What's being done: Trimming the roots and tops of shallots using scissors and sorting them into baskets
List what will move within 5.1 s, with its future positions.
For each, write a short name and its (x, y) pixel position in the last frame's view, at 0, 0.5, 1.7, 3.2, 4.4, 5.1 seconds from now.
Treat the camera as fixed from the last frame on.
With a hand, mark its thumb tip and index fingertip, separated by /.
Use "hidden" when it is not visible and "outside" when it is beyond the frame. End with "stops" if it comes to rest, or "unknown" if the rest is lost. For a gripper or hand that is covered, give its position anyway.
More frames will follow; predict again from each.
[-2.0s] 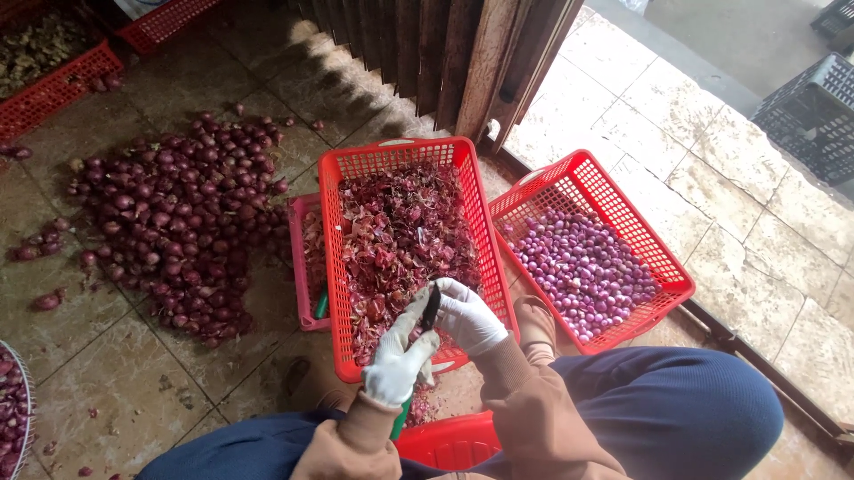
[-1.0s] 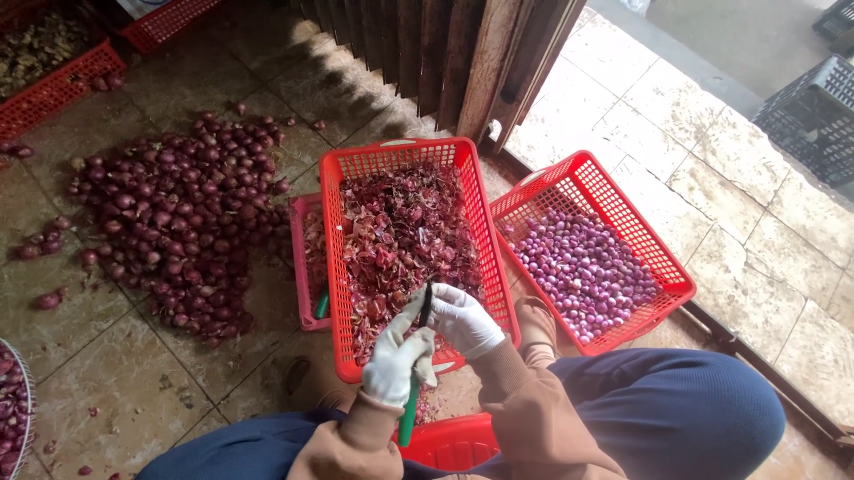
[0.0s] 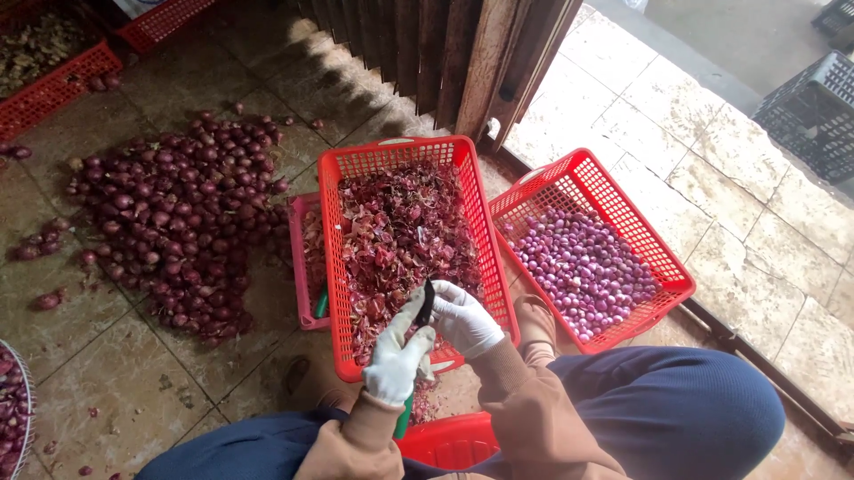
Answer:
left hand: (427, 336)/(423, 292) (428, 339)/(425, 294) (414, 334)/(413, 289) (405, 328)/(400, 283) (423, 334)/(413, 288) (423, 333)/(419, 288)
right hand: (436, 305)/(428, 286) (439, 304)/(430, 288) (440, 298)/(426, 283) (433, 335)/(418, 327) (438, 300)/(433, 294) (438, 303)/(427, 278)

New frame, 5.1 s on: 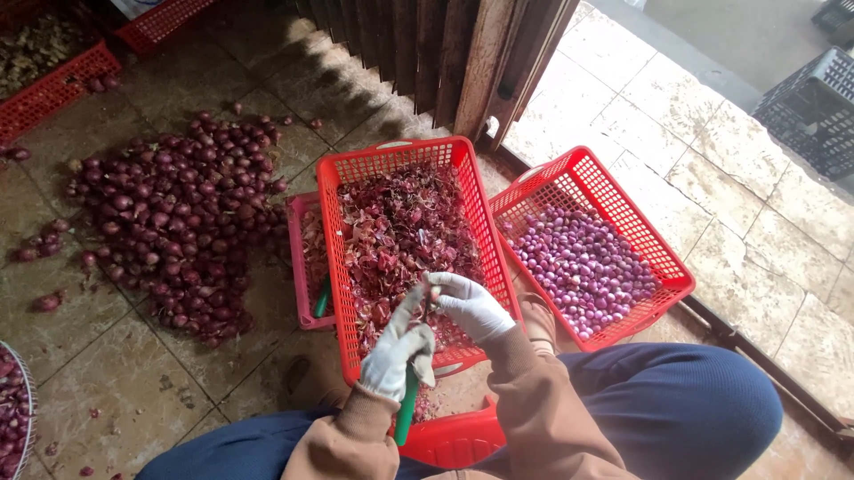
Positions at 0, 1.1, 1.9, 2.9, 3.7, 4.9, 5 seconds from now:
left hand: (424, 332)/(419, 287) (430, 335)/(423, 294) (419, 331)/(417, 296) (429, 339)/(424, 295) (432, 346)/(433, 303) (424, 340)/(419, 292) (432, 346)/(424, 291)
right hand: (438, 301)/(428, 277) (438, 308)/(426, 287) (432, 312)/(433, 300) (433, 313)/(430, 280) (440, 308)/(439, 291) (441, 303)/(436, 287) (442, 304)/(442, 292)

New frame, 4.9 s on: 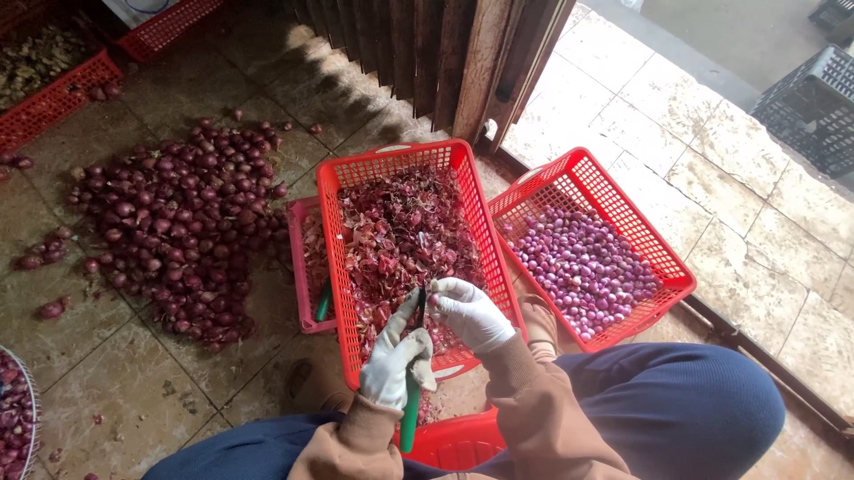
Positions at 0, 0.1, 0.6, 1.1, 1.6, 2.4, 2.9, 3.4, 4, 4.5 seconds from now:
left hand: (424, 339)/(419, 291) (432, 345)/(424, 290) (422, 339)/(423, 295) (413, 331)/(402, 285) (413, 332)/(408, 287) (406, 328)/(390, 281) (434, 341)/(423, 292) (411, 325)/(399, 287) (426, 338)/(419, 296) (422, 338)/(418, 288)
right hand: (441, 302)/(436, 286) (442, 303)/(442, 291) (440, 305)/(436, 288) (442, 300)/(435, 279) (448, 291)/(442, 268) (434, 330)/(429, 327) (433, 298)/(430, 280) (432, 302)/(421, 283) (435, 301)/(436, 294) (437, 302)/(430, 288)

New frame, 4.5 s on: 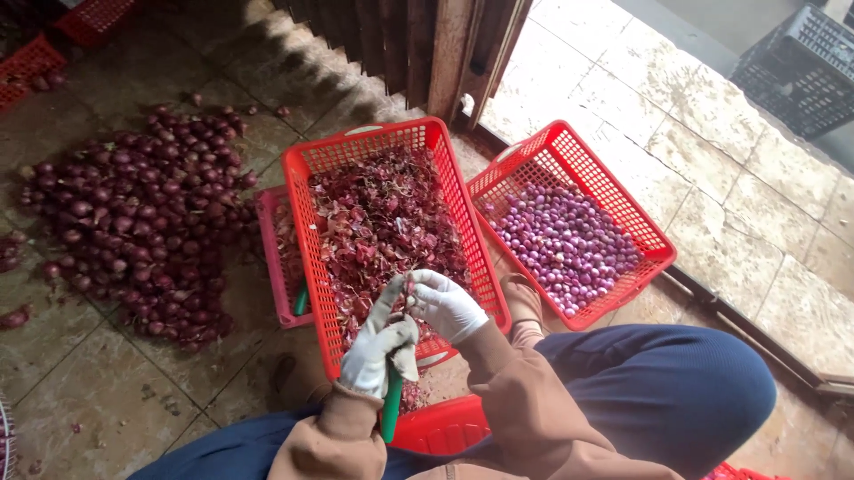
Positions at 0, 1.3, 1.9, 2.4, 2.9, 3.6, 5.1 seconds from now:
right hand: (420, 292)/(413, 278) (416, 302)/(413, 264) (424, 292)/(416, 261) (422, 290)/(413, 267) (424, 293)/(416, 274) stops

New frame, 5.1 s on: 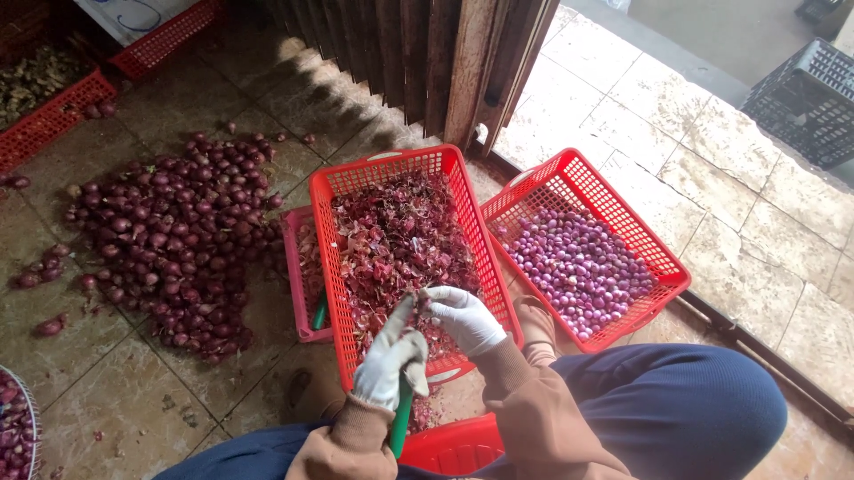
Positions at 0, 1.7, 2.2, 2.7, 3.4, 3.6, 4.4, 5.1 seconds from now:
small purple shallot: hidden hidden (417, 312) (438, 300) (427, 300) stops
left hand: (414, 339)/(412, 295) (405, 323)/(386, 297) (403, 327)/(390, 293) (430, 344)/(420, 299) (422, 337)/(418, 308) (424, 336)/(419, 305) (415, 339)/(416, 302) (419, 342)/(418, 297)
right hand: (436, 309)/(427, 291) (472, 319)/(463, 312) (423, 325)/(417, 315) (437, 303)/(438, 294) (430, 307)/(426, 292) (427, 310)/(417, 288) (429, 316)/(429, 297) (433, 310)/(430, 290)

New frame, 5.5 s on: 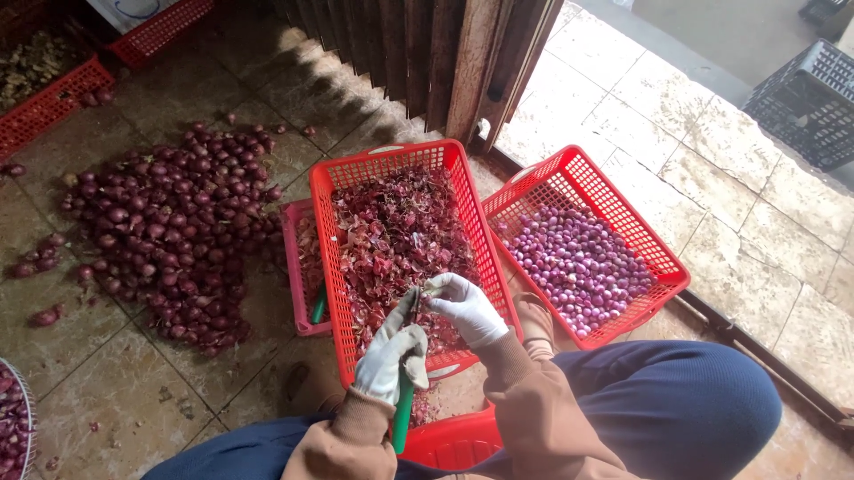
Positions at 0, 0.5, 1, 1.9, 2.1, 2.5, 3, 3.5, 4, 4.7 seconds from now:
small purple shallot: hidden hidden hidden hidden hidden hidden hidden (418, 301) (439, 295) (429, 301)
left hand: (416, 336)/(414, 290) (423, 337)/(414, 286) (418, 332)/(414, 289) (420, 331)/(423, 294) (426, 338)/(429, 296) (403, 328)/(395, 284) (406, 319)/(395, 287) (402, 322)/(385, 284) (435, 339)/(425, 293) (424, 325)/(424, 303)
right hand: (432, 307)/(433, 287) (438, 299)/(434, 284) (436, 297)/(430, 279) (437, 297)/(431, 285) (437, 299)/(435, 287) (446, 295)/(441, 284) (437, 319)/(421, 302) (425, 308)/(428, 319) (437, 297)/(439, 284) (422, 307)/(425, 294)

